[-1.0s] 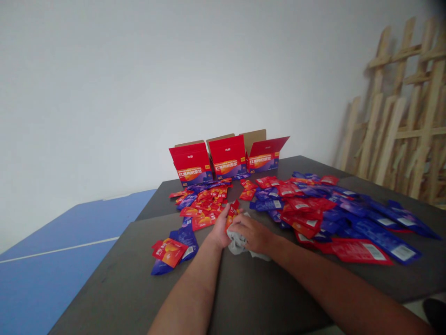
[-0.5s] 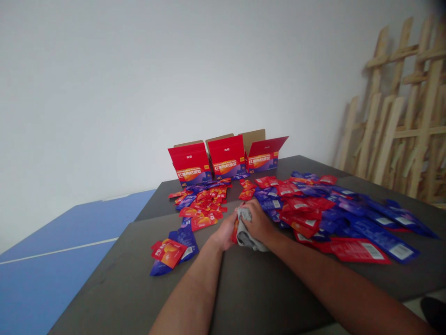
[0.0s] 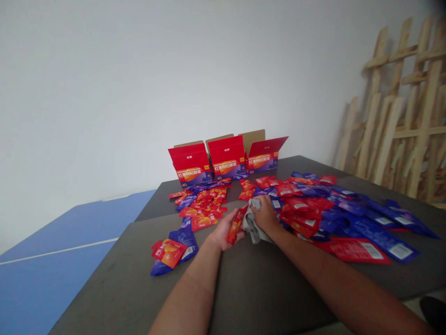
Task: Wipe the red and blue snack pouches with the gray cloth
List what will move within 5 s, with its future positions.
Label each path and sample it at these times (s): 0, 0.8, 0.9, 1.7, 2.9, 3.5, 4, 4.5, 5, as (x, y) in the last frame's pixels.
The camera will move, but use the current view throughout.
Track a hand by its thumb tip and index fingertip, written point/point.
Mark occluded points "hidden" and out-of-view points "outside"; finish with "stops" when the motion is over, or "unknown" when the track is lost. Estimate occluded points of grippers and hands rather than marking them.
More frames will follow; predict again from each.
gray cloth: (253, 226) (247, 240) (247, 241) (257, 224) (250, 231) (240, 247) (251, 230) (247, 234) (246, 245)
red snack pouch: (237, 225) (229, 211) (233, 212) (241, 221) (238, 218) (237, 212) (239, 225) (225, 212) (238, 210)
left hand: (238, 211)/(246, 217) (223, 204)/(230, 202) (230, 205)/(232, 203) (242, 213)/(245, 209) (235, 207)/(249, 209) (234, 207)/(250, 217) (245, 214)/(250, 209) (219, 204)/(227, 200) (225, 203)/(241, 202)
right hand: (254, 205)/(253, 201) (245, 226)/(238, 218) (246, 229)/(237, 223) (258, 202)/(257, 201) (249, 213)/(245, 207) (243, 231)/(232, 224) (250, 208)/(250, 204) (246, 215)/(245, 205) (244, 216)/(235, 206)

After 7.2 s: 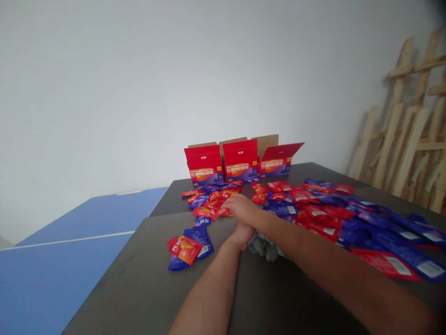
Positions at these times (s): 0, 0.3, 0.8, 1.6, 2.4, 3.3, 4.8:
gray cloth: (263, 247) (263, 247) (265, 245) (264, 247) (266, 244) (265, 234) (262, 260)
red snack pouch: (225, 211) (249, 221) (243, 214) (248, 222) (247, 220) (250, 226) (243, 217)
left hand: (256, 218)/(256, 211) (245, 207)/(254, 208) (235, 207)/(245, 203) (244, 206)/(259, 209) (242, 206)/(255, 207) (254, 213)/(266, 217) (239, 205)/(254, 212)
right hand: (232, 213)/(223, 210) (260, 216)/(250, 210) (257, 219)/(260, 207) (255, 224)/(251, 220) (256, 219)/(255, 216) (264, 206)/(265, 205) (249, 232)/(247, 229)

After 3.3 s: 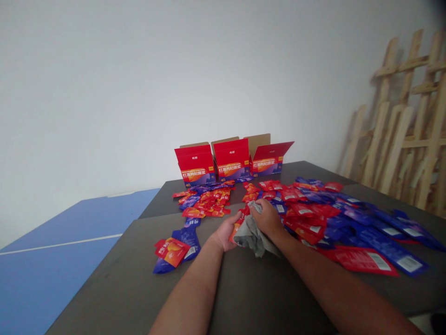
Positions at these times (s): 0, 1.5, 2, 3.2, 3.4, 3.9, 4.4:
gray cloth: (252, 234) (247, 261) (243, 257) (249, 247) (249, 248) (252, 237) (248, 248)
red snack pouch: (238, 226) (232, 218) (237, 218) (227, 211) (233, 210) (241, 215) (236, 211)
left hand: (242, 213)/(255, 217) (229, 205)/(243, 212) (236, 209)/(251, 217) (224, 205)/(228, 203) (232, 207)/(234, 203) (244, 215)/(247, 209) (232, 206)/(241, 207)
right hand: (253, 205)/(254, 205) (237, 232)/(235, 230) (236, 225)/(234, 224) (243, 217)/(244, 216) (242, 220)/(241, 219) (252, 206)/(252, 206) (240, 227)/(238, 225)

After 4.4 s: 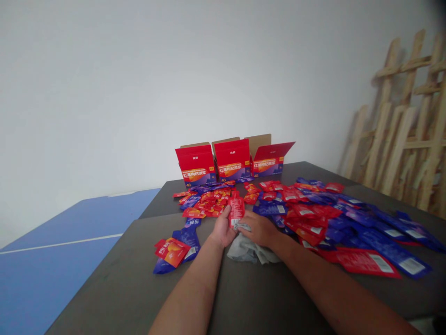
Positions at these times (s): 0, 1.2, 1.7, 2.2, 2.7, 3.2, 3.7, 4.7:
gray cloth: (249, 248) (256, 231) (244, 254) (252, 232) (244, 255) (250, 236) stops
red snack pouch: (236, 211) (243, 216) (238, 212) (242, 214) (238, 212) (243, 214) (227, 213) (269, 186)
left hand: (232, 206)/(241, 207) (241, 211)/(252, 211) (235, 208)/(249, 211) (241, 210)/(255, 213) (234, 207)/(249, 215) (247, 216)/(254, 211) (229, 209)/(233, 202) (232, 205)/(247, 208)
right hand: (240, 227)/(239, 225) (256, 202)/(257, 202) (238, 227)/(236, 224) (252, 204)/(254, 204) (237, 226)/(236, 225) (250, 206)/(251, 207) (249, 210)/(249, 209) (274, 195)/(270, 187)

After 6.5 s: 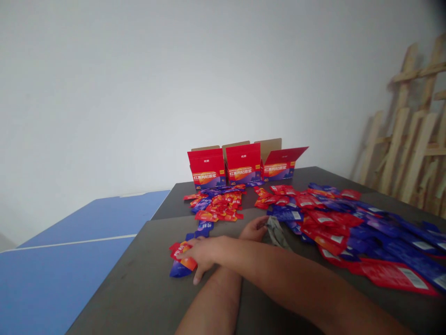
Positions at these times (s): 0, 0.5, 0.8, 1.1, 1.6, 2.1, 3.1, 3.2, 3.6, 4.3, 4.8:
gray cloth: (277, 234) (277, 234) (277, 234) (277, 234) (277, 253) (271, 249) (276, 238) (278, 235) (264, 258) (272, 238) (265, 263)
red snack pouch: (183, 254) (183, 243) (195, 219) (249, 208) (235, 216) (240, 218) (253, 227) (252, 225) (246, 218) (247, 223) (247, 218)
left hand: (273, 231)/(274, 219) (270, 228)/(270, 218) (268, 226)/(267, 216) (236, 208)/(255, 211) (216, 212)/(237, 204) (231, 207)/(243, 207) (254, 223)/(262, 218) (251, 219)/(259, 214) (243, 210)/(256, 214) stops
right hand: (197, 279)/(179, 258) (194, 251)/(189, 246) (201, 229)/(194, 220) (260, 206)/(255, 206) (253, 218)/(251, 220) (261, 230)/(257, 221) (266, 211)/(265, 207) (267, 210)/(265, 206) (250, 235)/(242, 230) (261, 216)/(257, 210) (247, 238)/(240, 232)

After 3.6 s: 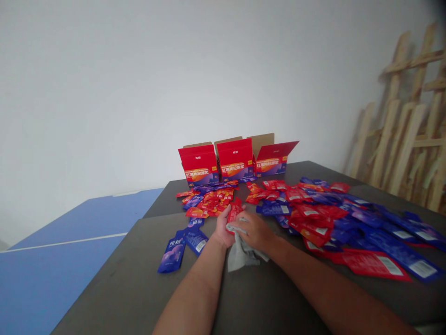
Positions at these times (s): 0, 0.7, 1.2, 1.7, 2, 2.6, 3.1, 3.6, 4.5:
gray cloth: (242, 252) (250, 233) (243, 258) (250, 233) (256, 228) (252, 242) (253, 242) (259, 227) (252, 237)
red snack pouch: (234, 214) (235, 219) (236, 214) (239, 223) (239, 222) (232, 216) (241, 217) (243, 224) (239, 224)
left hand: (232, 206)/(244, 210) (233, 207)/(244, 208) (233, 208)/(244, 210) (243, 210)/(255, 215) (237, 208)/(249, 211) (226, 206)/(231, 204) (242, 210)/(244, 209) (244, 211)/(249, 211) (241, 209)/(256, 214)
right hand: (238, 230)/(230, 226) (249, 211)/(246, 205) (235, 233)/(229, 228) (249, 210)/(246, 208) (255, 203)/(255, 202) (246, 218)/(243, 215) (248, 220)/(244, 217) (258, 204)/(256, 202) (250, 212)/(248, 210)

